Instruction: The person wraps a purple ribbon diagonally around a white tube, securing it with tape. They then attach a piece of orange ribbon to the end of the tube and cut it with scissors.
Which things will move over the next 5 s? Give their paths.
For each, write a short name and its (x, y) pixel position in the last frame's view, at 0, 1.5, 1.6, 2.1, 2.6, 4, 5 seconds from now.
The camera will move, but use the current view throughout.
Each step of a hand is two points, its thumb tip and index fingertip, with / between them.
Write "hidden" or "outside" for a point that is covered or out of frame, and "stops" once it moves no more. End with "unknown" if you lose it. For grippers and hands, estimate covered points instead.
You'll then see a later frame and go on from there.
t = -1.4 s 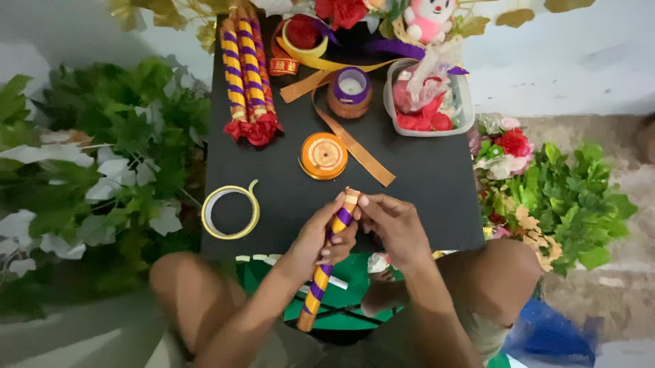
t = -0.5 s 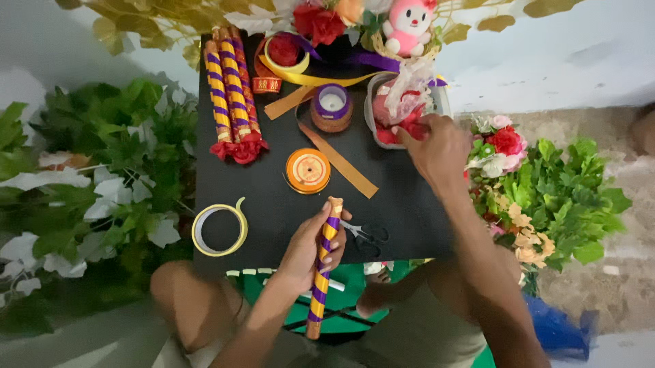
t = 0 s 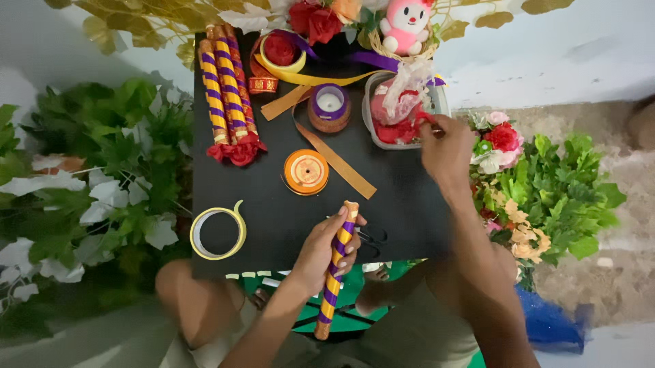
purple and yellow striped tube: (337, 270) (339, 277) (338, 279) (335, 275) (331, 274) (327, 281) (331, 291)
red fabric flower petals: (422, 121) (366, 236) (367, 239) (367, 236) (364, 229) (362, 245) (364, 258)
small white flower center: hidden hidden hidden hidden (447, 125) (376, 228) (374, 245)
left hand: (343, 209)/(363, 223) (334, 222)/(372, 258) (332, 219)/(373, 258) (352, 224)/(365, 252) (351, 226)/(358, 253) (351, 240)/(355, 265) (354, 247)/(363, 273)
right hand: (424, 125)/(423, 125) (378, 248)/(368, 236) (380, 248)/(369, 236) (376, 252)/(365, 232) (439, 122)/(441, 120) (390, 241)/(376, 234) (383, 262)/(369, 259)

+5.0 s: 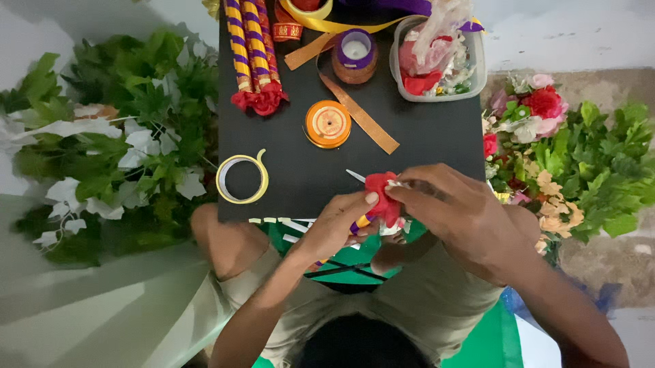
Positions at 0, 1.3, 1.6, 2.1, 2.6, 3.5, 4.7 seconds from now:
purple and yellow striped tube: (348, 233) (341, 233) (340, 237) (338, 233) (334, 225) (314, 232) (349, 241)
red fabric flower petals: (383, 197) (375, 204) (377, 208) (376, 210) (385, 211) (382, 224) (422, 299)
small white flower center: (393, 185) (384, 194) (385, 203) (390, 207) hidden hidden hidden
left hand: (373, 192)/(380, 218) (370, 191)/(376, 215) (367, 211)/(381, 207) (376, 220)/(381, 218) (382, 221)/(392, 207) (373, 240)/(385, 219) (395, 256)/(386, 269)
right hand: (402, 202)/(388, 198) (400, 195)/(384, 192) (391, 200)/(382, 194) (391, 206)/(384, 200) (394, 215)/(378, 200) (368, 229)/(363, 217) (329, 223)/(338, 235)

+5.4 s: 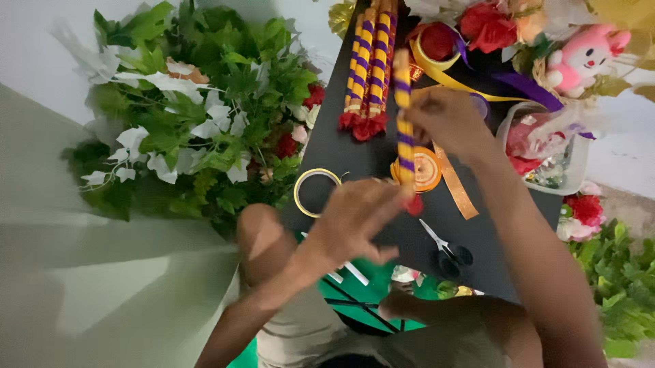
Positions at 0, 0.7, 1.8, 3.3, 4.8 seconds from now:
purple and yellow striped tube: (405, 128) (363, 59) (361, 58) hidden hidden
red fabric flower petals: (413, 204) (362, 126) (358, 124) hidden hidden
left hand: (408, 254)/(410, 197) (354, 105)/(347, 122) (361, 66)/(360, 64) (268, 254)/(234, 240) (255, 256)/(225, 246)
right hand: (396, 114)/(409, 122) (362, 43)/(394, 49) (367, 44)/(397, 61) (342, 298)/(355, 299) (357, 259)/(354, 265)

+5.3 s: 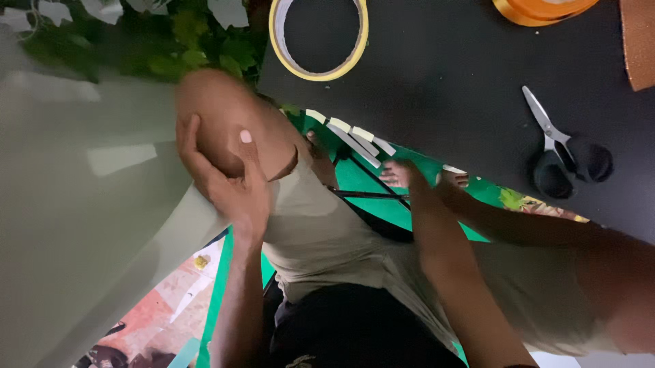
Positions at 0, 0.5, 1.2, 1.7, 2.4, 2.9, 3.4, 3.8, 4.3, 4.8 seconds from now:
white tube: hidden hidden (366, 157) (353, 130) (257, 201) (255, 211) (275, 201) (297, 188) (485, 126) (481, 74)
white tube: hidden hidden hidden hidden hidden hidden hidden hidden (619, 232) (569, 100)
left hand: (243, 132)/(192, 117) (243, 130)/(194, 107) (253, 132)/(196, 108) (257, 145)/(217, 127) (227, 185)/(208, 162) (216, 172)/(235, 161) (235, 159)/(262, 143) (268, 162)/(303, 123) (498, 172)/(533, 66) (510, 86)/outside
right hand: (382, 161)/(383, 165) (376, 160)/(375, 167) (375, 162)/(375, 167) (383, 144)/(386, 150) (387, 149)/(385, 149) (389, 145)/(391, 153) (373, 130)/(381, 125) (384, 139)/(392, 123) outside (575, 90)/outside

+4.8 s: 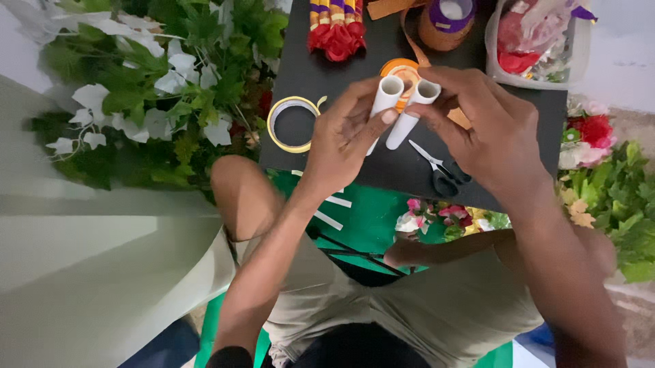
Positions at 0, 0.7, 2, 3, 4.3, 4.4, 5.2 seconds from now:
white tube: hidden hidden (342, 208) (363, 272) (349, 100) (349, 102) (380, 124)
left hand: (391, 114)/(396, 85) (399, 118)/(402, 88) (281, 229)/(270, 210) (316, 225)/(336, 224) (356, 31)/(376, 64) (354, 31)/(376, 62) (397, 48)/(419, 81)
right hand: (413, 113)/(425, 80) (408, 111)/(422, 78) (358, 222)/(364, 216) (331, 227)/(314, 217) outside outside outside

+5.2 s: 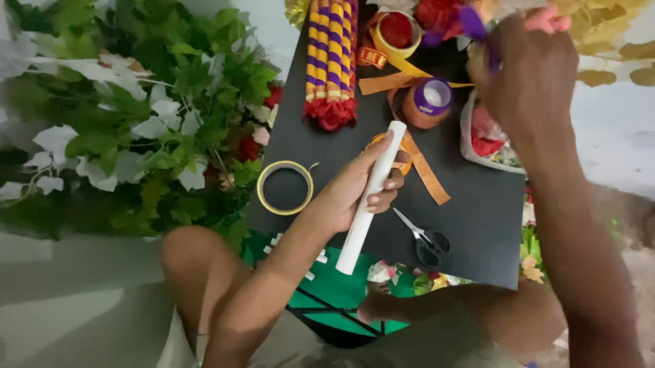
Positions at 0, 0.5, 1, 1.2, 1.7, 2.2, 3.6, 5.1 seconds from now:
white tube: (370, 198) (363, 188) (392, 214) (406, 227) (400, 217) (415, 230) (427, 213) (389, 176)
purple ribbon strip: (473, 29) (414, 191) (434, 222) (448, 232) (464, 288) (459, 245) (452, 232) (390, 209)
left hand: (389, 133)/(408, 162) (399, 146)/(395, 152) (436, 198)/(434, 203) (455, 221)/(456, 221) (439, 189)/(451, 206) (452, 191)/(453, 211) (473, 189)/(451, 223) (407, 168)/(381, 193)
right hand: (485, 54)/(501, 53) (432, 243)/(433, 238) (471, 198)/(450, 179) (471, 192)/(456, 194) (498, 258)/(513, 286) (466, 222)/(463, 218) (465, 192)/(459, 205) (324, 262)/(320, 259)

